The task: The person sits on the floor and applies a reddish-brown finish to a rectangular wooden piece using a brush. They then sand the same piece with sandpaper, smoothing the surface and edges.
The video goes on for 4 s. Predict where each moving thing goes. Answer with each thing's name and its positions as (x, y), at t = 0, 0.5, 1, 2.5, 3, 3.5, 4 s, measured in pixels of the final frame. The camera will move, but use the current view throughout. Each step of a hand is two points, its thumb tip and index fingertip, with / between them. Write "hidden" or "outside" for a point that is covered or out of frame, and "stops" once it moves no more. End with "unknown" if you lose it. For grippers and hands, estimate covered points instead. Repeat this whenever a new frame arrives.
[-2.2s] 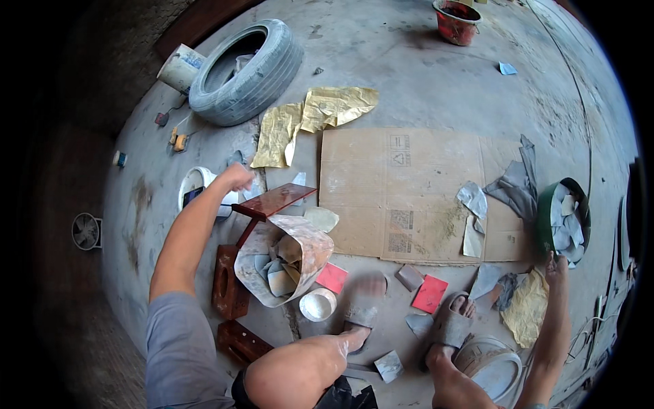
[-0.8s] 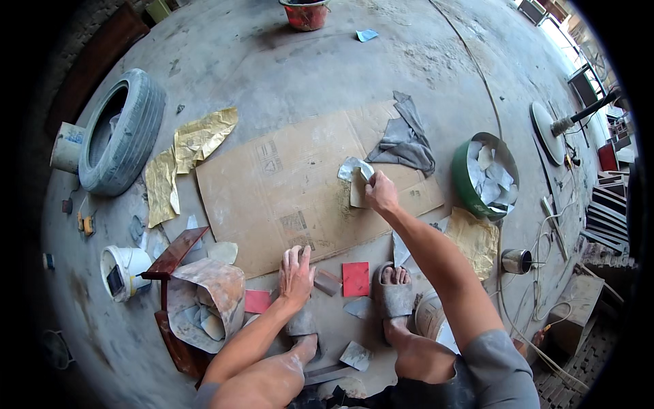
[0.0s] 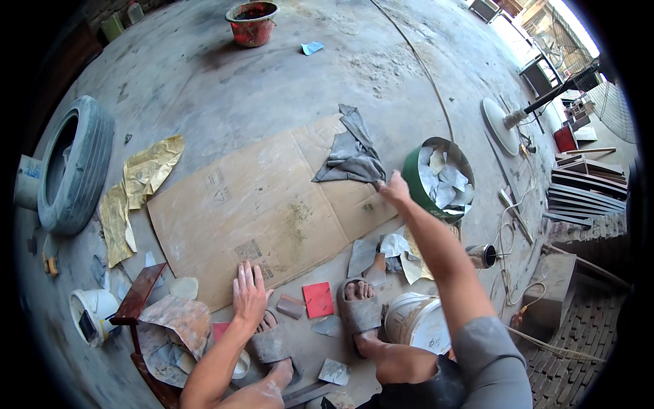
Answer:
flattened cardboard sheet: (261, 210) (261, 210) (282, 198) (302, 114) (268, 129) (287, 137) (285, 180)
grey cloth rag: (350, 155) (408, 134) (405, 151) stops
left hand: (271, 294)/(256, 267) (268, 291)/(255, 270) (275, 278)/(264, 258) (175, 218)/(189, 195) (159, 210)/(159, 188) (193, 164)/(190, 160) (210, 279)/(219, 253)
right hand: (379, 181)/(389, 177) (447, 138)/(450, 142) (404, 200)/(410, 200) (400, 45)/(389, 67) (370, 32)/(365, 57) (387, 70)/(376, 90) (388, 180)/(376, 177)

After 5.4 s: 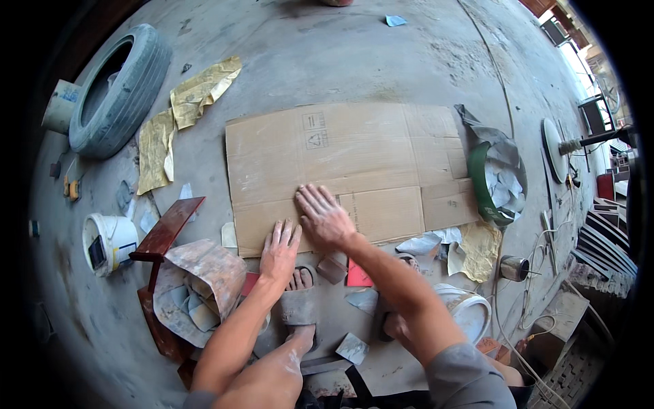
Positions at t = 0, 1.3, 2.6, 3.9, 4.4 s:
carved reddish-brown wooden box: hidden (212, 381) hidden (340, 208) (344, 213)
left hand: (288, 250)/(298, 226) (223, 368)/(209, 376) (230, 235)/(265, 229) (321, 191)/(321, 188) (330, 190)/(328, 189)
right hand: (304, 217)/(300, 193) (457, 364)/(464, 336) (412, 318)/(396, 309) (325, 211)/(339, 207) (390, 204)/(398, 201)

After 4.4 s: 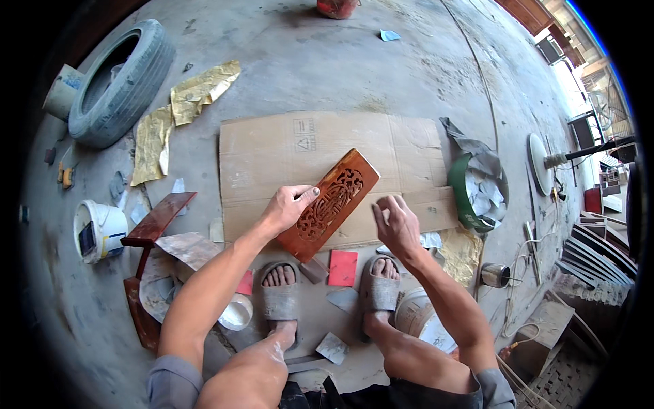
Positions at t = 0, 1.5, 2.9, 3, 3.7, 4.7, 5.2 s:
folded pale sandpaper: hidden hidden (427, 177) (421, 171) (381, 183) (345, 182) (356, 161)
left hand: (318, 190)/(315, 191) (319, 182)/(313, 180) (317, 190)/(303, 173) (319, 192)/(305, 176) (324, 195)/(309, 189) (313, 190)/(308, 194) (310, 191)/(305, 196)
right hand: (373, 206)/(381, 204) (417, 248)/(421, 258) (421, 191)/(410, 177) (417, 187)/(408, 170) (371, 191)/(377, 166) (348, 196)/(345, 166) (350, 180)/(352, 152)

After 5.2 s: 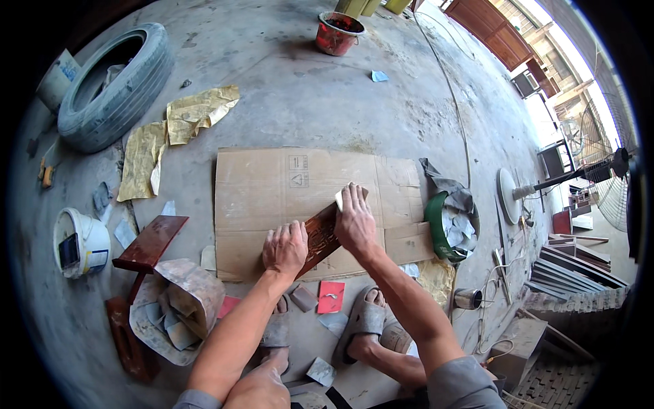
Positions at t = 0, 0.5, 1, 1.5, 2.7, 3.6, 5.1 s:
folded pale sandpaper: (344, 199) (344, 209) (339, 224) (333, 235) (342, 247) (341, 246) (344, 204)
left hand: (301, 226)/(295, 230) (302, 226)/(295, 232) (300, 225)/(294, 231) (300, 225)/(294, 229) (302, 227)/(295, 232) (303, 225)/(296, 231) (311, 285)/(264, 247)
right hand: (338, 217)/(341, 191) (342, 222)/(348, 196) (343, 231)/(348, 204) (340, 239)/(349, 210) (344, 256)/(348, 226) (341, 254)/(346, 224) (347, 217)/(342, 192)

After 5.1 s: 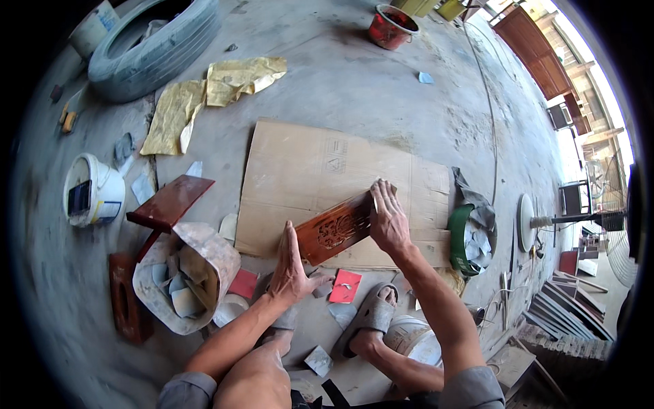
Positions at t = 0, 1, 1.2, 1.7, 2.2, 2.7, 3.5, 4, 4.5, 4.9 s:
folded pale sandpaper: (378, 196) (340, 223) (329, 223) (371, 217) (318, 252) (379, 222) (375, 233) (348, 257) (314, 274) (314, 273)
left hand: (330, 272)/(292, 224) (312, 243)/(295, 222) stops
right hand: (378, 210)/(379, 184) (335, 244)/(329, 213) (341, 242)/(338, 210) (360, 236)/(366, 204) (330, 263)/(328, 231) (371, 237)/(377, 207) (371, 242)/(383, 214) (351, 268)/(340, 237) (331, 281)/(315, 258) (331, 281)/(313, 259)

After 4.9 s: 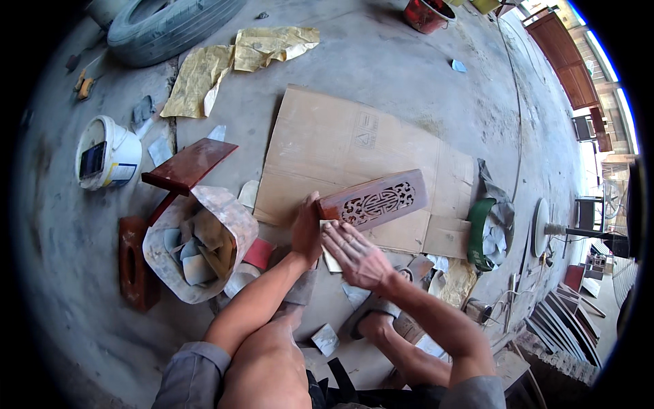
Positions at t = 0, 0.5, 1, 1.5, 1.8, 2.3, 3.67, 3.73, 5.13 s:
carved reddish-brown wooden box: (372, 202) (373, 203) (372, 204) (369, 205) (373, 202) (360, 205) (358, 205) (361, 205) (369, 206)
folded pale sandpaper: (332, 248) (325, 252) (316, 234) (359, 213) (315, 230) (399, 188) (402, 193) (404, 192) (404, 223)
right hand: (349, 259)/(334, 233) (330, 259)/(319, 230) (329, 243)/(320, 215) (366, 222)/(363, 188) (333, 238)/(325, 202) (389, 203)/(400, 172) (396, 203)/(414, 179) (391, 205)/(410, 181) (408, 230)/(413, 202)

